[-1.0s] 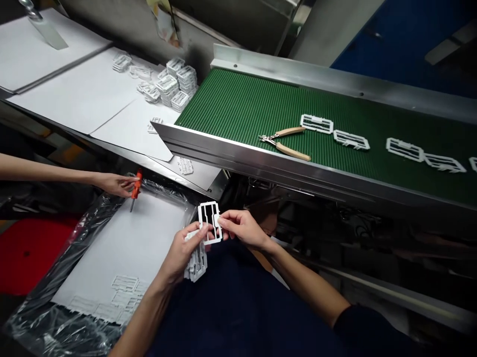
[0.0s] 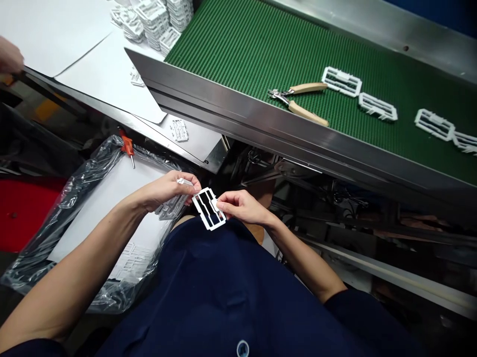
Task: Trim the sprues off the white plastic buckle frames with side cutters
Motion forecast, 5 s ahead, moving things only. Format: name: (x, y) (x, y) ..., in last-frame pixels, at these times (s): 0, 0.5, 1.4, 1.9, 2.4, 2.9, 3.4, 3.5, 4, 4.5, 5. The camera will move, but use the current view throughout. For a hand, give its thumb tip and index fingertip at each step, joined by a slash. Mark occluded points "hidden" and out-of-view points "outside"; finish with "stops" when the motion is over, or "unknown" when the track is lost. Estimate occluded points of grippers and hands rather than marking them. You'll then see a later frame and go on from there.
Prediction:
side cutters with beige handles: (296, 101) (296, 101) (295, 100) (299, 102) (260, 220) (252, 230) (252, 227) (252, 227) (258, 219) (256, 206) (253, 213)
white plastic buckle frame: (209, 209) (209, 227) (207, 251) (212, 252) (214, 251) (220, 254) (221, 252) (222, 252) (223, 249) (217, 232) (211, 231)
bunch of white plastic buckle frames: (174, 200) (184, 209) (187, 221) (194, 220) (196, 220) (205, 222) (207, 220) (207, 220) (208, 224) (208, 234) (205, 234)
left hand: (203, 191)/(198, 195) (206, 209)/(206, 214) (210, 229)/(207, 233) (218, 228)/(211, 232) (221, 227)/(215, 231) (228, 231)/(219, 236) (229, 227)/(219, 232) (229, 226)/(220, 232) (231, 226)/(227, 227) (226, 214)/(233, 213) (215, 210)/(227, 210)
right hand: (217, 206)/(218, 211) (216, 222)/(213, 224) (315, 80)/(320, 82) (314, 114)/(321, 99) (290, 232)/(272, 214) (272, 241)/(255, 221) (272, 238)/(255, 218) (273, 237)/(259, 221) (275, 228)/(273, 225) (252, 216)/(254, 209) (258, 222)/(257, 215)

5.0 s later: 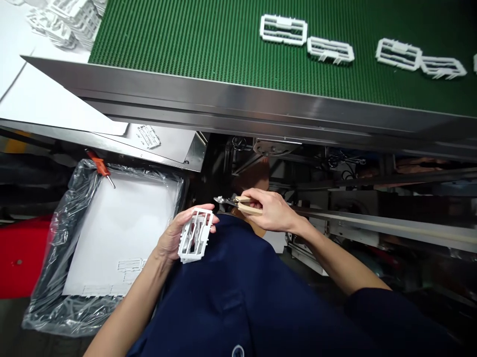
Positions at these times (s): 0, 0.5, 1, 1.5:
white plastic buckle frame: (197, 234) (200, 234) (199, 229) (196, 212)
bunch of white plastic buckle frames: (190, 239) (192, 238) (191, 235) (189, 222)
left hand: (194, 212)/(210, 207) (198, 215)/(215, 209) (195, 210)/(211, 202) (188, 193)/(199, 185)
right hand: (245, 212)/(243, 204) (245, 216)/(240, 207) (240, 209)/(240, 206) (225, 213)/(227, 212)

